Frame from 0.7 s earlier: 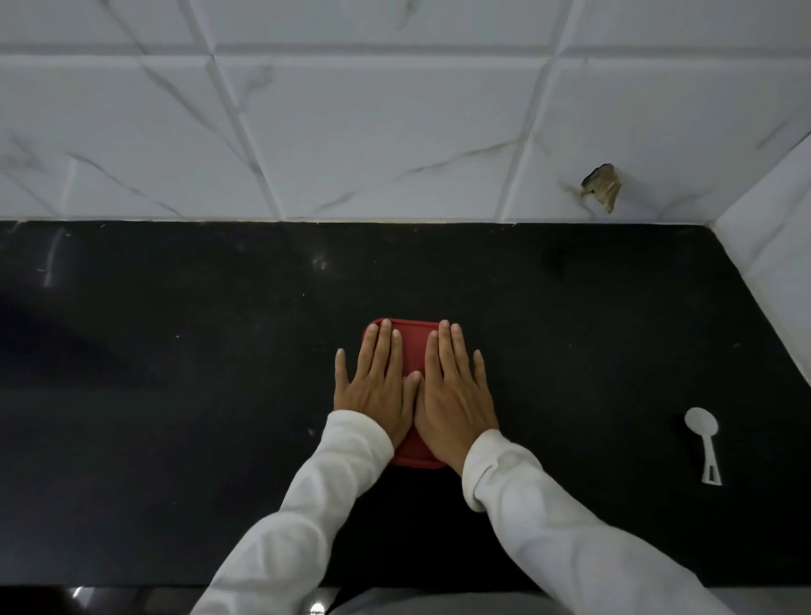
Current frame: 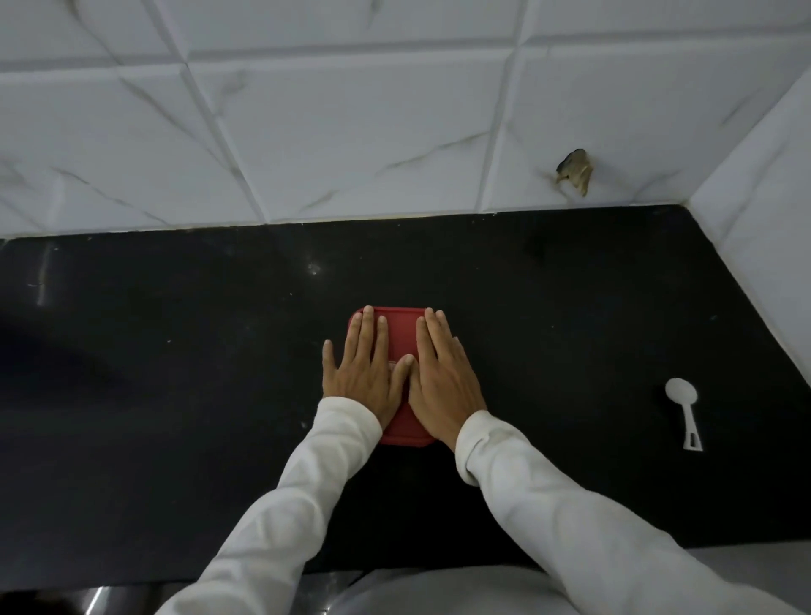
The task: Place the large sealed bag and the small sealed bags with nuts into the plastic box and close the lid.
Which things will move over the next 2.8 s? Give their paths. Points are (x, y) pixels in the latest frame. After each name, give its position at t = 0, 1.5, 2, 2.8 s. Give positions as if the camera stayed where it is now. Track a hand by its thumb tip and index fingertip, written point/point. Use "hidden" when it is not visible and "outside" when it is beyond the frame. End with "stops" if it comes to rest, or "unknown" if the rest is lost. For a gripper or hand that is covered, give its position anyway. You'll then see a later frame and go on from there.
white plastic measuring spoon: (687, 410) (689, 384) (520, 382) (481, 381)
left hand: (404, 355)/(376, 316) (656, 387)/(656, 372) (486, 398)/(493, 378) (477, 403)/(471, 377)
right hand: (409, 357)/(424, 315) (663, 397)/(646, 392) (512, 393)/(507, 386) (482, 392)/(475, 387)

